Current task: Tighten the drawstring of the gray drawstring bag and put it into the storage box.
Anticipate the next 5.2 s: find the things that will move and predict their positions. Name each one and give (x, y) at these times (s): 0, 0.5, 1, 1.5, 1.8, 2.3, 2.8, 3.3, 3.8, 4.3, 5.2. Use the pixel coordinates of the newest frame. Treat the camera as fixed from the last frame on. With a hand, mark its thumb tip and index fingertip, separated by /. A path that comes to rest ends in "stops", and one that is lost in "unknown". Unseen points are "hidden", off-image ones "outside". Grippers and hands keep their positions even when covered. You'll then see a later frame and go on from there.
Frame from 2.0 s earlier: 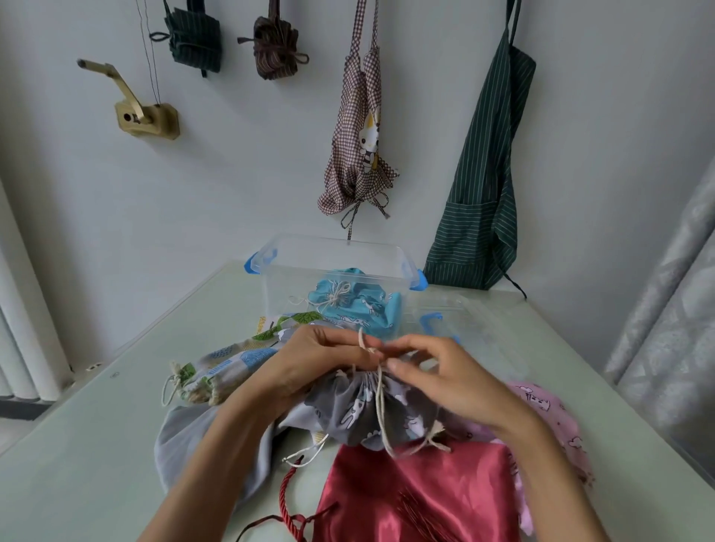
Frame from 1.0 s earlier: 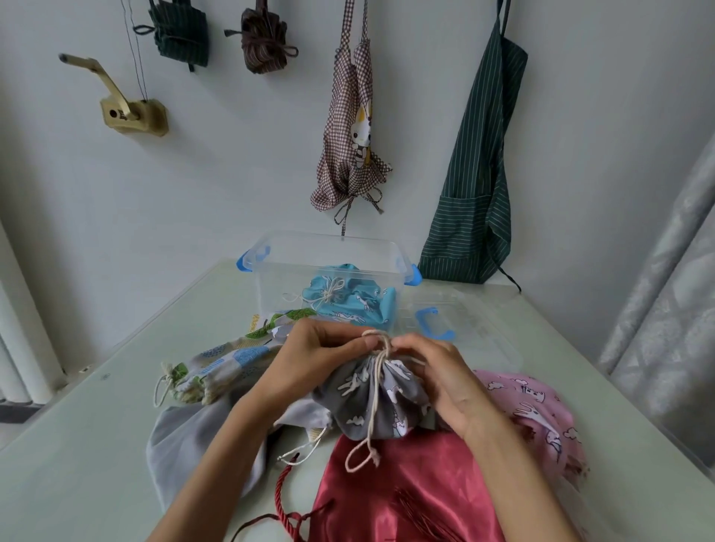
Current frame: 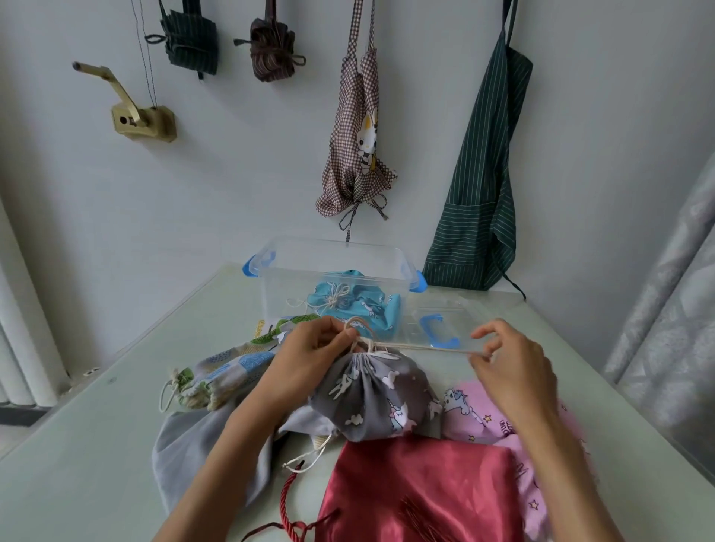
gray unicorn-print drawstring bag: (374, 394) (372, 409) (380, 387) (375, 401) (368, 404) (380, 418) (385, 417) (386, 407) (381, 408) (382, 406) (382, 390)
left hand: (357, 327)/(358, 346) (373, 341)/(373, 357) (360, 329)/(371, 336) (362, 321)/(376, 334) (365, 335)/(379, 344) (422, 406)/(397, 438) (400, 367)/(411, 384) (387, 376)/(392, 360) (382, 362)/(384, 350) (388, 346)/(382, 339) (358, 337)/(359, 340)
right hand: (473, 356)/(472, 336) (380, 386)/(378, 388) (414, 363)/(417, 361) (375, 376)/(390, 390) (377, 389)/(391, 408) (407, 315)/(386, 326) (410, 372)/(410, 373) (408, 351)/(402, 351) (388, 377)/(385, 379) (384, 349)/(374, 350) (396, 340)/(417, 363)

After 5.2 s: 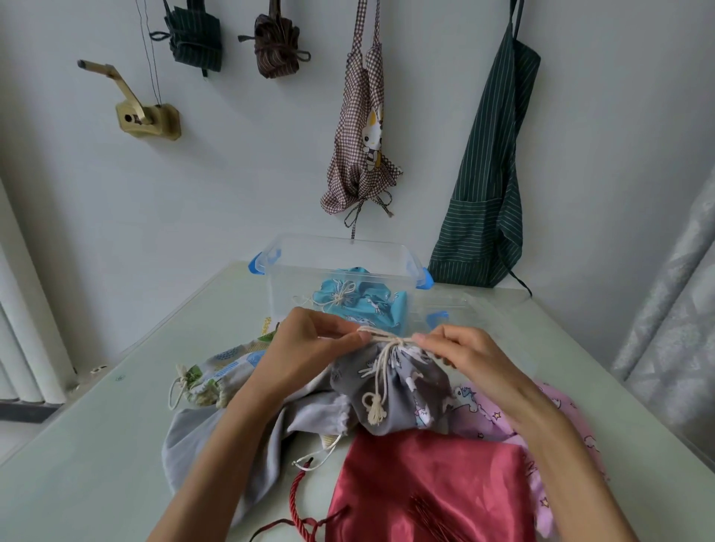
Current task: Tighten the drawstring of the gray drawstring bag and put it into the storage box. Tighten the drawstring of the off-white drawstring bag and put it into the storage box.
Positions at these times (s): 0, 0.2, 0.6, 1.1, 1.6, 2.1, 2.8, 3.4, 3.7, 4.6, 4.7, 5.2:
gray unicorn-print drawstring bag: (391, 387) (377, 392) (357, 389) (402, 243) (366, 192) (350, 294) (340, 299) stops
off-white drawstring bag: (207, 445) (207, 445) (207, 445) (207, 445) (207, 445) (207, 445) (275, 461) (335, 361) (388, 271) (382, 414) (385, 417) (382, 444)
left hand: (366, 334)/(368, 337) (367, 368)/(364, 368) (334, 381)/(320, 314) (377, 215)/(369, 218) (353, 182)/(335, 174) (341, 254)/(335, 270) (346, 382)/(341, 360) (329, 293)/(305, 283) (359, 273)/(341, 254) (230, 394)/(230, 395) (235, 402)/(231, 402) (342, 451)/(348, 437)
right hand: (405, 337)/(426, 360) (388, 409)/(386, 320) (382, 397)/(379, 372) (436, 223)/(427, 215) (396, 173)/(393, 177) (383, 261)/(368, 263) (362, 432)/(371, 417) (403, 282)/(400, 273) (435, 267)/(430, 249) (538, 414)/(540, 422) (527, 419)/(525, 427) (413, 473)/(419, 475)

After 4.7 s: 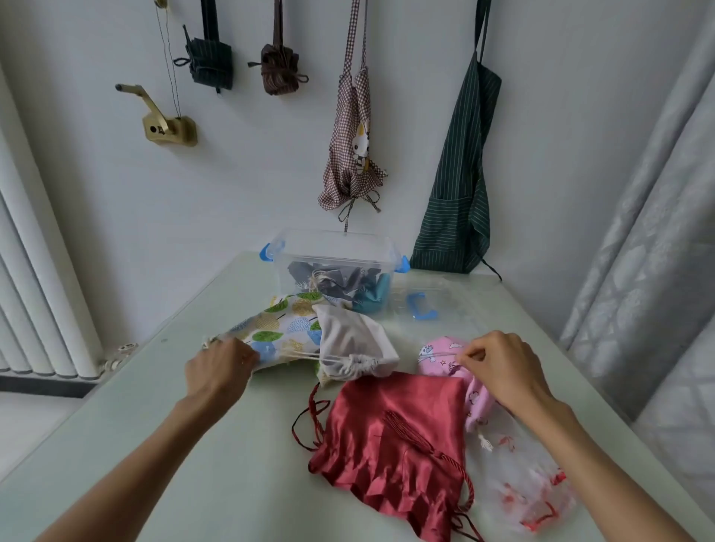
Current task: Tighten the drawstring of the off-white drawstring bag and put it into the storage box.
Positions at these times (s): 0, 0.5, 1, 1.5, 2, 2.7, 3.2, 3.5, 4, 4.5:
left hand: (256, 351)/(252, 353) (332, 381)/(337, 374) (320, 347)/(320, 347) (341, 324)/(339, 309) (357, 313)/(362, 315) (344, 306)/(358, 316) (396, 371)/(394, 385) (365, 332)/(365, 359) (360, 319)/(366, 339) (357, 326)/(361, 325)
right hand: (460, 359)/(459, 364) (380, 391)/(384, 395) (379, 363)/(378, 369) (348, 324)/(352, 328) (360, 310)/(359, 309) (360, 345)/(365, 361) (359, 298)/(356, 318) (383, 327)/(368, 314) (388, 314)/(383, 321) (365, 327)/(364, 319)

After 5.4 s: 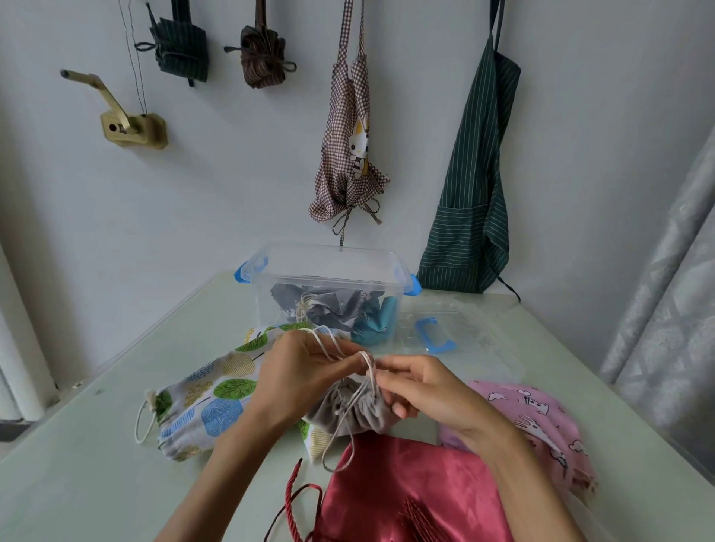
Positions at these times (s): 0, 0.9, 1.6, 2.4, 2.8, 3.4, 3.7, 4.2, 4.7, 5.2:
off-white drawstring bag: (352, 402) (363, 401) (362, 391) (357, 393) (365, 382) (366, 402) (358, 396) (367, 401) (356, 396) (354, 397)
left hand: (369, 359)/(372, 354) (378, 361)/(372, 369) (322, 324)/(326, 356) (352, 340)/(323, 388) (345, 324)/(368, 332) (384, 380)/(403, 388) (400, 404)/(386, 437) (373, 364)/(376, 398) (362, 370)/(363, 371) (366, 377)/(359, 367)
right hand: (369, 376)/(358, 372) (378, 379)/(363, 359) (379, 372)/(384, 363) (360, 381)/(366, 369) (386, 354)/(391, 372) (400, 345)/(423, 391) (385, 326)/(363, 333) (389, 383)/(388, 386) (397, 372)/(392, 390) (369, 363)/(350, 354)

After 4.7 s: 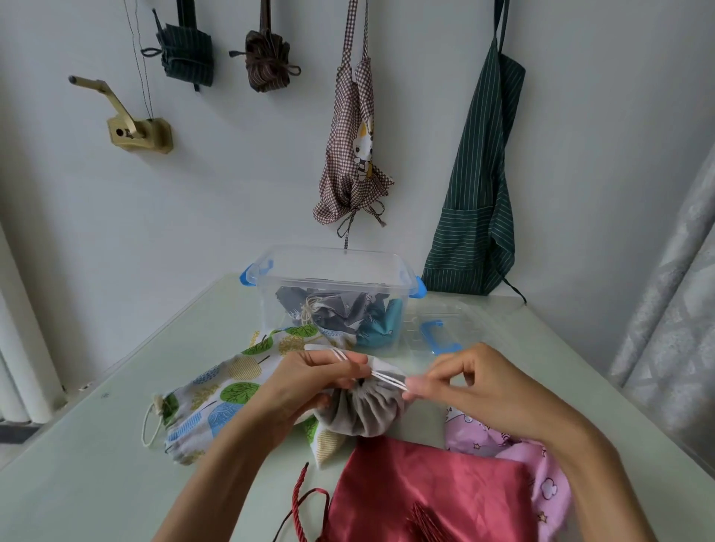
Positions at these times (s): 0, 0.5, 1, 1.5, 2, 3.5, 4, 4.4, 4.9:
off-white drawstring bag: (363, 400) (361, 401) (362, 404) (367, 396) (370, 390) (351, 386) (381, 295) (371, 207) (355, 287)
left hand: (369, 374)/(369, 375) (372, 381)/(366, 371) (377, 386)/(371, 377) (375, 357)/(375, 355) (370, 353)/(354, 371) (330, 415)/(338, 355) (340, 301)/(349, 300) (338, 217)/(329, 207) (355, 275)/(354, 288)
right hand: (405, 377)/(399, 394) (376, 367)/(357, 358) (372, 388)/(369, 385) (384, 360)/(379, 368) (404, 344)/(404, 350) (378, 398)/(368, 374) (409, 284)/(391, 272) (402, 204)/(398, 203) (368, 271)/(383, 241)

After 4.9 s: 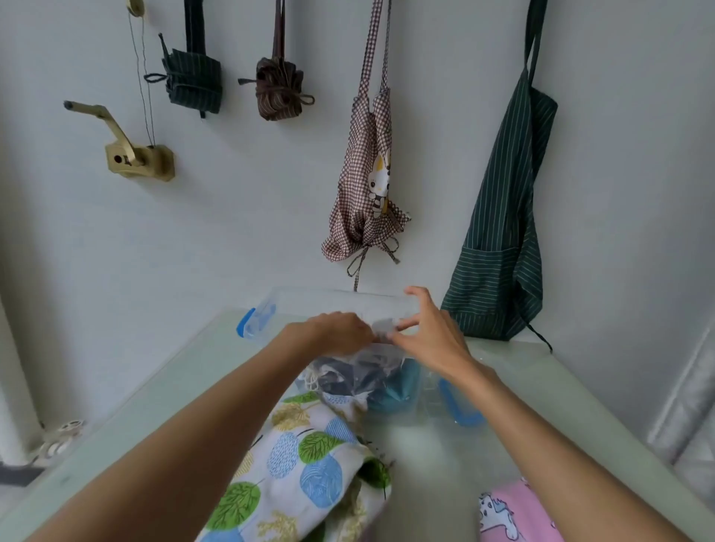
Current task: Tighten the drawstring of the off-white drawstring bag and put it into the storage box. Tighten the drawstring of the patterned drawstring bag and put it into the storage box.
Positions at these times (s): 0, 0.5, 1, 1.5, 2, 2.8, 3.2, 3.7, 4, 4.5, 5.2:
off-white drawstring bag: (369, 344) (348, 353) stops
leaf-patterned drawstring bag: (299, 469) (299, 469) (343, 494) (374, 534) (374, 534) (380, 503) (381, 527) (385, 517) outside (384, 530) (385, 515)
left hand: (370, 331)/(367, 343) (305, 399)/(307, 387) (321, 490)/(295, 498) outside outside (286, 450)/(306, 457) (260, 463)/(272, 459) (166, 529)/(187, 541) outside/(241, 518) outside (275, 469)/(275, 486)
right hand: (385, 327)/(402, 290) (378, 425)/(376, 396) (450, 429)/(439, 412) outside outside/(425, 515) outside outside (648, 537)/outside outside/(552, 500) outside (516, 491)/(518, 497)

